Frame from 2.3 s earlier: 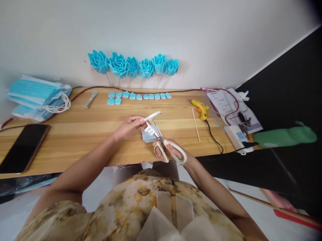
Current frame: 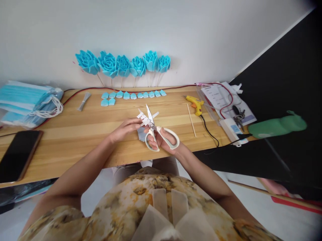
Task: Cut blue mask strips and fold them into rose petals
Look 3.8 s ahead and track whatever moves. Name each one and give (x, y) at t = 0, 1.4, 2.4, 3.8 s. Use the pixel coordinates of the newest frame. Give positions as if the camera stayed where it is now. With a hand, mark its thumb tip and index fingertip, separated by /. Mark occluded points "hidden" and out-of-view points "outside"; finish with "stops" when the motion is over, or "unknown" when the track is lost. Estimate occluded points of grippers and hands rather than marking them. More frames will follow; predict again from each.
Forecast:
white-handled scissors: (156, 131) (261, 140) (176, 134) (162, 136)
white mask edge strip with ear loop: (145, 119) hidden (181, 109) (181, 109)
right hand: (161, 128)/(147, 134) (244, 134)/(214, 135) (182, 126)/(179, 130) (173, 135)/(174, 125)

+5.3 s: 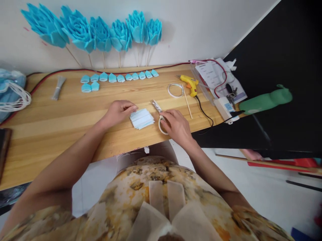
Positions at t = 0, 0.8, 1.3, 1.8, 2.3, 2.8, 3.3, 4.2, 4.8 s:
blue and white mask piece: (141, 118) (142, 116) (146, 114) (145, 104) (140, 107) stops
left hand: (138, 108)/(136, 112) (139, 111)/(139, 115) (138, 109)/(139, 114) (137, 106)/(144, 112) (140, 107)/(140, 103) (139, 107)/(141, 103) (141, 108)/(141, 105) (141, 111)/(142, 102) (139, 109)/(140, 95)
right hand: (162, 120)/(159, 115) (145, 122)/(145, 125) (151, 114)/(153, 117) (149, 111)/(148, 113) (149, 108)/(149, 97) (154, 108)/(151, 103) (148, 113)/(145, 113) (147, 110)/(149, 113) (140, 109)/(140, 96)

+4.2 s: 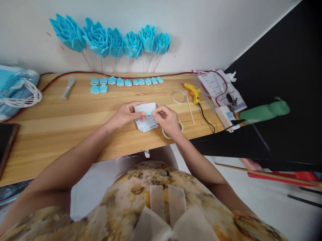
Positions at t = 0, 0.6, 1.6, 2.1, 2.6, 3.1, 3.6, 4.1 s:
blue and white mask piece: (146, 110) (143, 110) (135, 95) (137, 96) (138, 97) (139, 97) (141, 97) (144, 99)
left hand: (148, 114)/(148, 106) (145, 112)/(146, 99) (135, 96)/(136, 99) (138, 100)/(138, 105) (142, 101)/(141, 108) (143, 103)/(142, 110) (141, 100)/(138, 106) (143, 102)/(142, 107)
right hand: (153, 113)/(155, 116) (146, 112)/(146, 100) (151, 104)/(140, 94) (142, 104)/(140, 105) (145, 102)/(145, 103) (146, 101)/(146, 99) (144, 104)/(140, 91) (144, 104)/(142, 98)

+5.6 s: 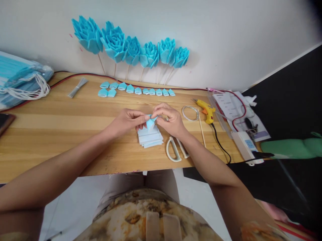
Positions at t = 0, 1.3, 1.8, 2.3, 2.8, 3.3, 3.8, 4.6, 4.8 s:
blue and white mask piece: (151, 122) (152, 117) (152, 115) (152, 116) (146, 110) stops
left hand: (151, 118)/(145, 127) (144, 107)/(145, 115) (149, 116)/(145, 121) (150, 114)/(145, 121) (147, 112)/(142, 119) (149, 113)/(142, 120) (149, 113)/(142, 120) (150, 114)/(142, 122) (151, 115)/(142, 123)
right hand: (156, 118)/(151, 120) (151, 118)/(156, 120) (152, 117)/(159, 119) (152, 118)/(158, 120) (157, 112)/(153, 103) (151, 118)/(147, 120) (151, 119)/(149, 113) (150, 118)/(149, 118) (149, 118)/(152, 118)

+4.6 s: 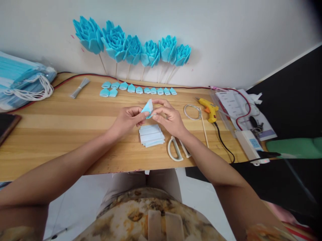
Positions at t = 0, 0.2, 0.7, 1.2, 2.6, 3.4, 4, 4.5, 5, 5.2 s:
blue and white mask piece: (148, 109) (149, 110) (151, 112) (149, 112) (148, 112) (150, 120) (150, 118) stops
left hand: (151, 113)/(143, 121) (152, 115)/(143, 123) (153, 116)/(145, 123) (153, 115)/(145, 122) (152, 115)/(145, 121) (155, 121)/(147, 126) (156, 118)/(149, 125) (153, 116)/(146, 122) stops
right hand: (152, 117)/(150, 117) (151, 118)/(153, 117) (151, 118)/(150, 107) (151, 118)/(151, 109) (153, 115)/(152, 109) (154, 116)/(149, 116) (155, 115)/(147, 117) (160, 106)/(151, 112) (153, 114)/(155, 116) (154, 114)/(155, 116)

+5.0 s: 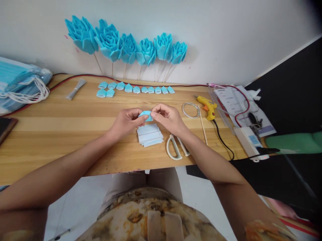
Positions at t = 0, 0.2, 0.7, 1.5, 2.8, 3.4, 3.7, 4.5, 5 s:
right hand: (151, 114)/(152, 116) (151, 113)/(153, 116) (154, 107)/(153, 118) (155, 107)/(152, 116) (152, 114)/(150, 116) (153, 110)/(154, 120) (149, 117)/(153, 118) stops

